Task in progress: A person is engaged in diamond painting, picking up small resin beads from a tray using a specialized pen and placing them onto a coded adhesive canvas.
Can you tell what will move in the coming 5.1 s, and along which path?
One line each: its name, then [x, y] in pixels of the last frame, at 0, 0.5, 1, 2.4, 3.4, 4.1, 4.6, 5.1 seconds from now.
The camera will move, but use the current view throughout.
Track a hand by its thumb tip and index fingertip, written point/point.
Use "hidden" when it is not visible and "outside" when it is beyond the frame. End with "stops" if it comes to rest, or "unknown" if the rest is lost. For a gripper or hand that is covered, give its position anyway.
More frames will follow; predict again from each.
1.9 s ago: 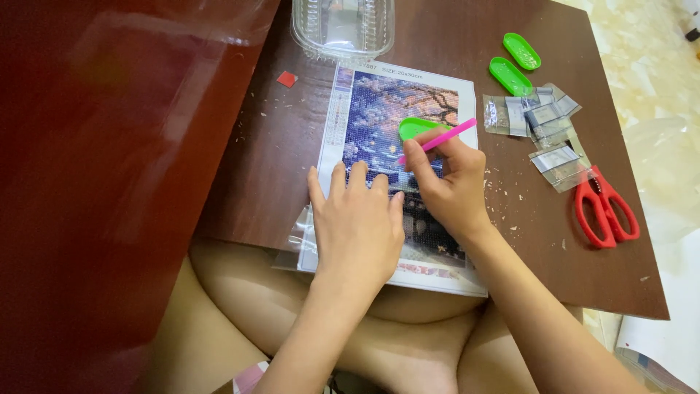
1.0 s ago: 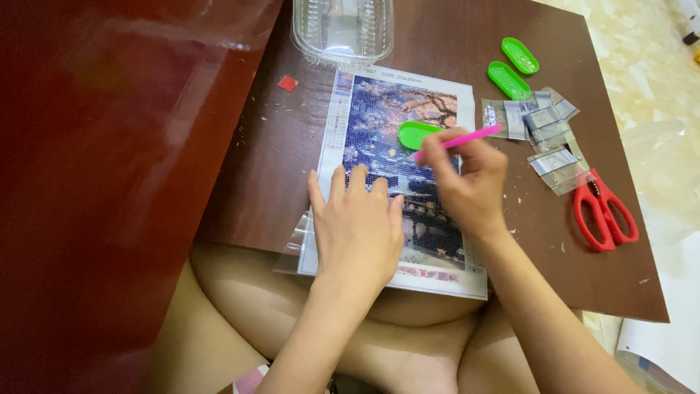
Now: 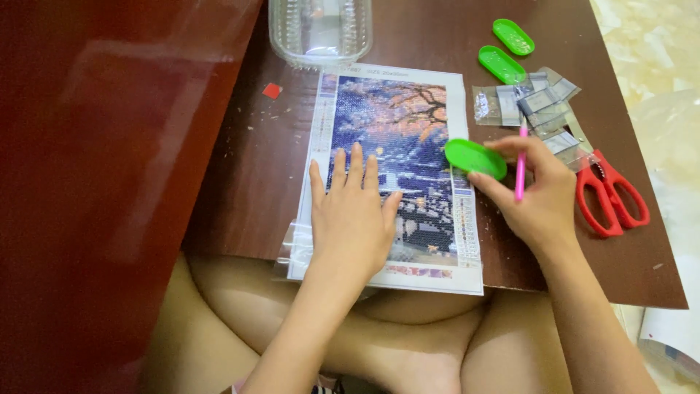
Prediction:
pink diamond painting pen: [521, 162] [550, 192] [556, 199] [543, 190] [404, 135] [468, 121] [487, 123] [526, 140]
green oval bead tray: [475, 160] [511, 185] [522, 194] [498, 193] [376, 151] [401, 148] stops
diamond painting canvas: [389, 175] [388, 169] [396, 158] [391, 159] [384, 160] [405, 157] stops
left hand: [397, 194]/[365, 159] [371, 165]/[381, 123] [383, 143]/[371, 118] [300, 182]/[305, 148] [300, 184]/[317, 158] [325, 188]/[331, 157] [350, 198]/[334, 162] [450, 304]/[462, 261]
right hand: [475, 181]/[492, 148] [502, 206]/[525, 174] [502, 205]/[532, 184] [497, 212]/[528, 166] [379, 170]/[380, 131] [445, 115]/[436, 127] [463, 112]/[449, 125] [498, 131]/[491, 140]

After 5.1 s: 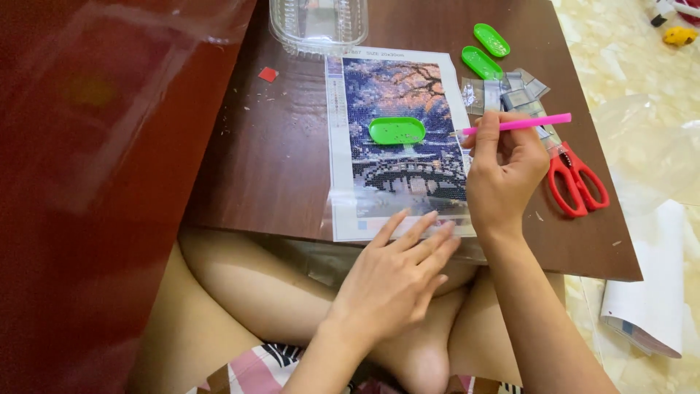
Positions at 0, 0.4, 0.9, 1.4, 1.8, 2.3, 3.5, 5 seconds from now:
pink diamond painting pen: [511, 125] [518, 132] [493, 131] [456, 111] [445, 114] [444, 114] [464, 111] [394, 136]
left hand: [441, 276]/[452, 236] [452, 234]/[450, 198] [431, 246]/[435, 209] [421, 224]/[425, 195] [355, 188]/[330, 152] [355, 186]/[329, 152] [355, 185]/[330, 154] [354, 185]/[343, 161]
right hand: [486, 116]/[480, 125] [499, 115]/[481, 126] [475, 118]/[461, 129] [433, 105]/[428, 115] [425, 111]/[420, 121] [421, 111]/[419, 123] [443, 104]/[434, 116] [367, 137]/[368, 148]

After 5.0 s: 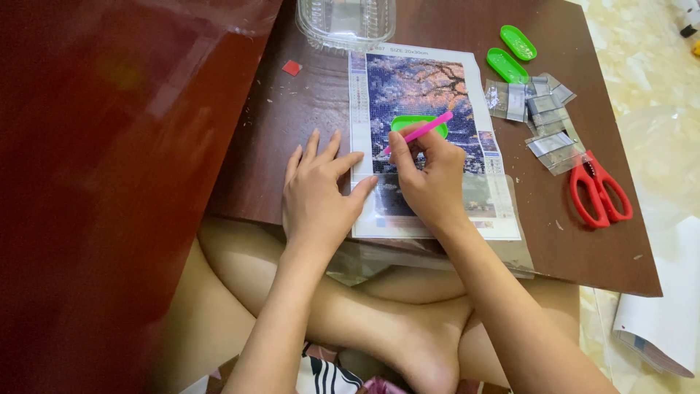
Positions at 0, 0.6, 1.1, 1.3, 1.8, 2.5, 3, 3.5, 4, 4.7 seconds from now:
pink diamond painting pen: [418, 132] [460, 117] [448, 119] [451, 119] [419, 135] [462, 117] [461, 115] [434, 129] [421, 134] [449, 110]
right hand: [391, 132]/[391, 143] [439, 111]/[431, 120] [424, 113]/[421, 124] [427, 114]/[421, 124] [393, 133]/[391, 144] [438, 110]/[432, 120] [439, 109]/[434, 117] [408, 124]/[405, 134] [395, 134]/[393, 143] [426, 103]/[420, 115]

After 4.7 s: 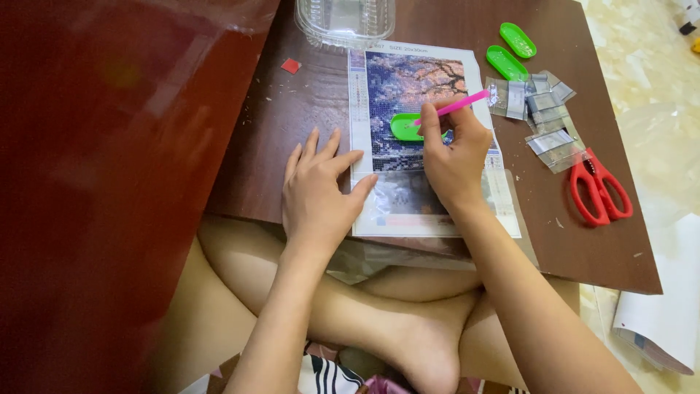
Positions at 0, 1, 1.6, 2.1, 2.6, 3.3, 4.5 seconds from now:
pink diamond painting pen: [450, 108] [433, 130] [423, 136] [470, 123] [458, 111] [446, 111] [434, 134]
right hand: [427, 102]/[421, 114] [405, 128]/[403, 138] [397, 133]/[397, 144] [444, 114]/[435, 123] [435, 103]/[429, 112] [424, 105]/[420, 112] [407, 132]/[405, 144]

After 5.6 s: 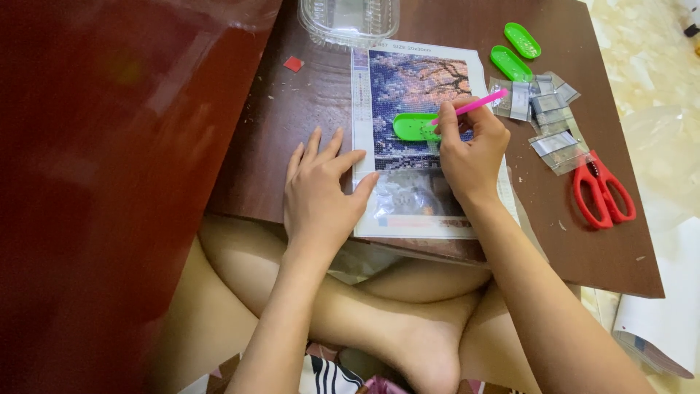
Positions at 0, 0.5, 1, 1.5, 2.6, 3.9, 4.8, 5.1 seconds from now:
pink diamond painting pen: [467, 108] [445, 133] [440, 133] [440, 132] [483, 111] [445, 131] [488, 130] [448, 135]
right hand: [445, 100]/[436, 110] [419, 127]/[415, 136] [414, 129]/[410, 140] [414, 130]/[409, 138] [464, 103]/[452, 114] [421, 127]/[417, 137] [467, 118]/[453, 127] [420, 132]/[416, 141]

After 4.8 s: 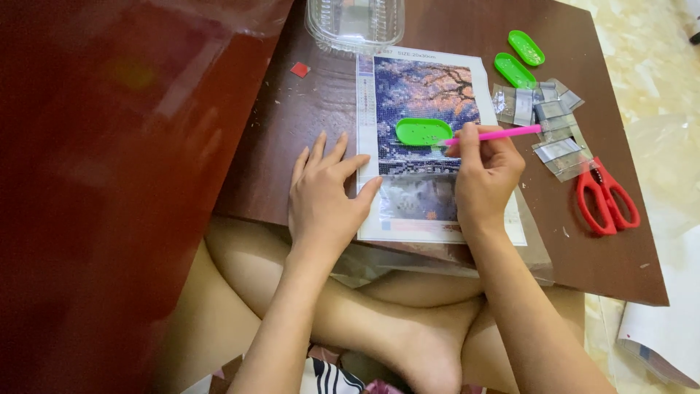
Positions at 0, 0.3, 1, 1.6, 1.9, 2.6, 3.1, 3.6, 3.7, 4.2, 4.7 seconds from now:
pink diamond painting pen: [489, 136] [450, 140] [448, 143] [488, 135] [523, 157] [515, 162] [500, 124] [490, 115] [489, 115] [492, 116] [473, 133]
left hand: [378, 180]/[369, 158] [379, 180]/[370, 158] [378, 179]/[369, 157] [378, 179]/[369, 157] [381, 178]/[369, 156] [464, 244]/[464, 215] [443, 221]/[433, 191] [445, 217]/[432, 186] stops
right hand: [468, 124]/[454, 133] [422, 137]/[419, 146] [421, 138]/[418, 148] [465, 120]/[456, 121] [505, 140]/[494, 141] [497, 148]/[485, 148] [478, 113]/[470, 122] [468, 109]/[461, 121] [468, 109]/[459, 121] [470, 109]/[459, 121] [449, 129]/[443, 138]

